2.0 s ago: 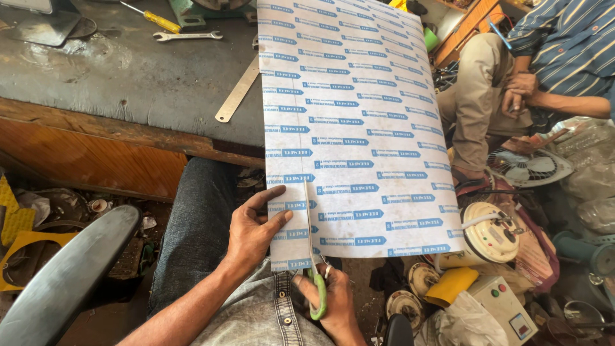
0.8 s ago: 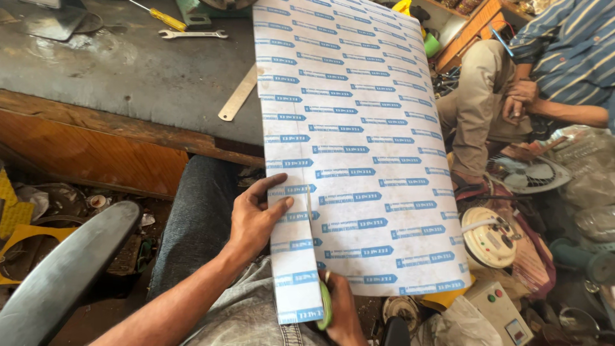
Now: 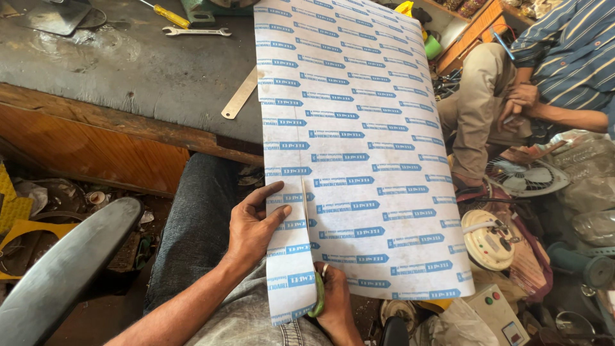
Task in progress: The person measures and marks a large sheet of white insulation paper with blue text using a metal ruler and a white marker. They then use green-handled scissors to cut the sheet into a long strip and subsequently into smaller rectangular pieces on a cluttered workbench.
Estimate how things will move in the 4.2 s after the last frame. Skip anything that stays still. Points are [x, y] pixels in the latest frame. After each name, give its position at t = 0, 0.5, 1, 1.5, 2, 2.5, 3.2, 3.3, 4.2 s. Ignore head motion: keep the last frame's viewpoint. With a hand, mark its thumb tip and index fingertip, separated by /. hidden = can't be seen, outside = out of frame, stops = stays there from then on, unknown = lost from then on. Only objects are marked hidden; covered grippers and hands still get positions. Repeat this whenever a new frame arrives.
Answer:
large white insulation sheet with blue text: [356, 144] [356, 150] [354, 153] [355, 157] [356, 164] [357, 166] [355, 168] stops
green-handled scissors: [313, 259] [311, 250] [312, 248] [309, 253] [311, 251] [316, 251] [313, 257] [312, 251] [319, 246]
left hand: [289, 211]/[281, 186] [288, 208]/[278, 182] [289, 210]/[279, 185] [287, 215]/[279, 190] [289, 204]/[281, 178] [291, 206]/[283, 182] [290, 200]/[283, 176] [291, 208]/[283, 183] [294, 194]/[287, 175]
right hand: [297, 283]/[299, 276] [300, 264]/[300, 263] [293, 266]/[292, 262] [296, 273]/[299, 275] [294, 273]/[292, 269] [296, 271]/[297, 268] [297, 282]/[298, 275] [294, 274]/[295, 269] [308, 272]/[306, 278]

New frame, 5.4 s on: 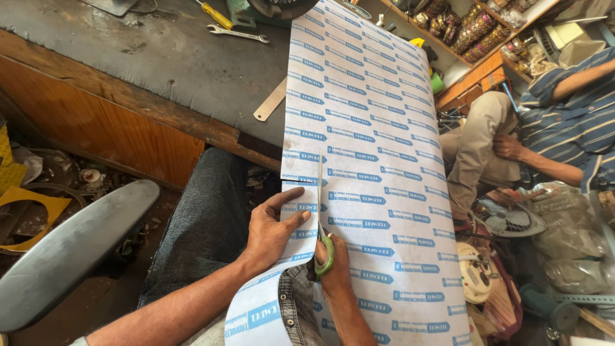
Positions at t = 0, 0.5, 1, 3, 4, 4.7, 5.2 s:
large white insulation sheet with blue text: [373, 187] [376, 176] [376, 176] [541, 306] [507, 238] stops
long strip of insulation paper: [274, 274] [290, 264] [272, 234] [223, 166] [351, 165] [334, 162] [307, 142]
green-handled scissors: [321, 226] [321, 227] [329, 282] [174, 157] [259, 169] [149, 80] [163, 90]
left hand: [307, 214]/[302, 193] [299, 207]/[295, 180] [295, 175]/[296, 137] [213, 74]/[208, 76] [296, 134]/[279, 140] [204, 55]/[190, 17] [231, 141]/[230, 101]
right hand: [319, 234]/[310, 244] [312, 239]/[309, 241] [343, 302]/[342, 299] outside [421, 177]/[430, 179] [400, 176]/[416, 181] [371, 181]/[399, 173]

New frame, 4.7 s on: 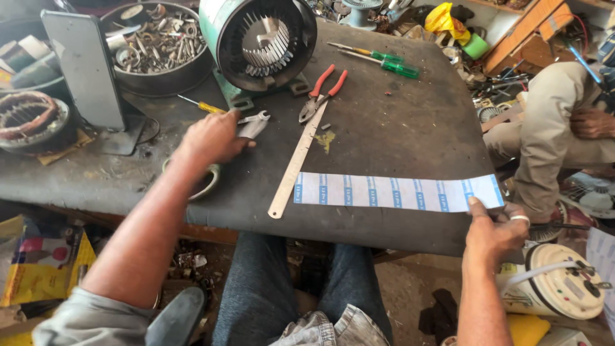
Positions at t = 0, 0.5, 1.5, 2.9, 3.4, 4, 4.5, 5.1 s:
long strip of insulation paper: [396, 192] [368, 192] [373, 193] [375, 195] [389, 190] [383, 189] stops
green-handled scissors: [213, 159] [229, 164] stops
metal ruler: [299, 159] [299, 159] [346, 155] [368, 163] [368, 163] [361, 156] [380, 213] [382, 212]
small marker stub: [326, 126] [326, 126] [326, 126] [326, 126] [326, 126] [326, 126] [326, 126] [373, 140]
left hand: [258, 140]/[238, 109] [300, 217]/[291, 180] [284, 210]/[264, 180] [287, 188]/[269, 176] [301, 199]/[280, 179] [298, 211]/[276, 177] [301, 214]/[302, 193] [315, 233]/[319, 216]
right hand: [473, 198]/[495, 200] [442, 211]/[472, 197] [365, 215]/[371, 187] [447, 216]/[511, 195] [446, 203]/[467, 183] [398, 193]/[394, 171] [381, 170]/[383, 159] [373, 144]/[376, 138]

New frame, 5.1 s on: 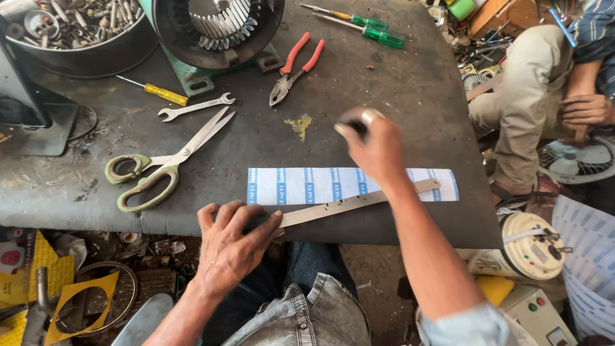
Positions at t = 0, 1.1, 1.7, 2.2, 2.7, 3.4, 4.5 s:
small marker stub: [342, 125] [360, 212] [360, 211] [381, 204] [291, 188] [275, 212] [306, 176]
left hand: [278, 234]/[281, 215] [272, 244]/[265, 208] [273, 245]/[265, 208] [273, 243]/[264, 206] [275, 238]/[265, 206] [276, 236]/[267, 205] [273, 242]/[271, 206]
right hand: [342, 129]/[346, 122] [358, 213]/[363, 206] [358, 212]/[363, 205] [377, 199]/[385, 195] [300, 190]/[298, 172] [276, 214]/[278, 206] [311, 179]/[306, 170]

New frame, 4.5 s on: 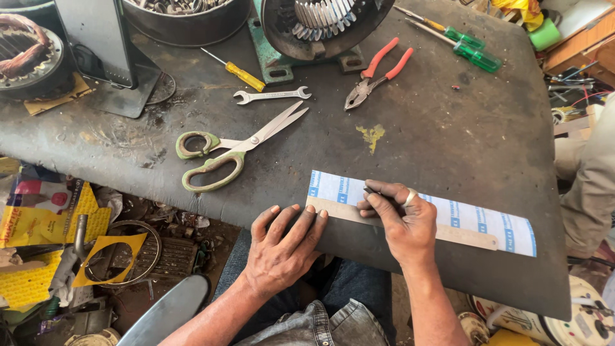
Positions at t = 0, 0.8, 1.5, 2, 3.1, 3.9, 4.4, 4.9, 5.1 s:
small marker stub: [368, 191] [353, 201] [337, 203] [335, 204] [362, 207] [357, 209] [400, 206] [387, 213] [386, 213]
left hand: [315, 252]/[325, 216] [318, 252]/[321, 214] [318, 256]/[320, 218] [323, 259]/[322, 220] [319, 253]/[320, 217] [317, 249]/[317, 219] [315, 246]/[317, 215] [316, 247]/[312, 217] [314, 247]/[311, 218]
right hand: [372, 196]/[369, 185] [359, 203]/[355, 194] [341, 205]/[337, 197] [339, 205]/[336, 198] [367, 207]/[362, 201] [364, 212]/[361, 206] [402, 208]/[400, 203] [392, 215]/[390, 211] [390, 215]/[389, 210]

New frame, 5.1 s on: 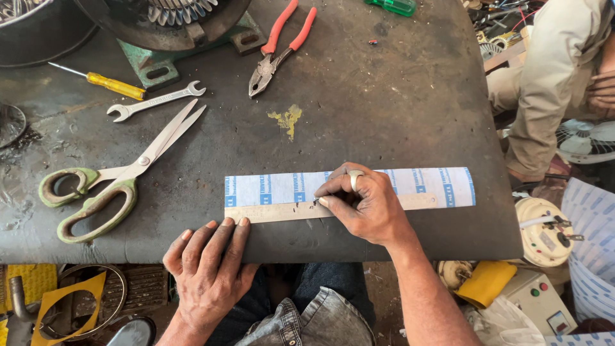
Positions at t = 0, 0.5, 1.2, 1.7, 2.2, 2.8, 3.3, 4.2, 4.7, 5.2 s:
small marker stub: [319, 200] [316, 200] [315, 199] [355, 177] [345, 195] [339, 199] [339, 196] [367, 195] stops
right hand: [325, 200]/[320, 196] [323, 200]/[317, 195] [320, 200]/[314, 193] [358, 180]/[356, 174] [352, 197]/[347, 192] [343, 200]/[339, 194] [348, 197]/[343, 192] [373, 195]/[370, 192] stops

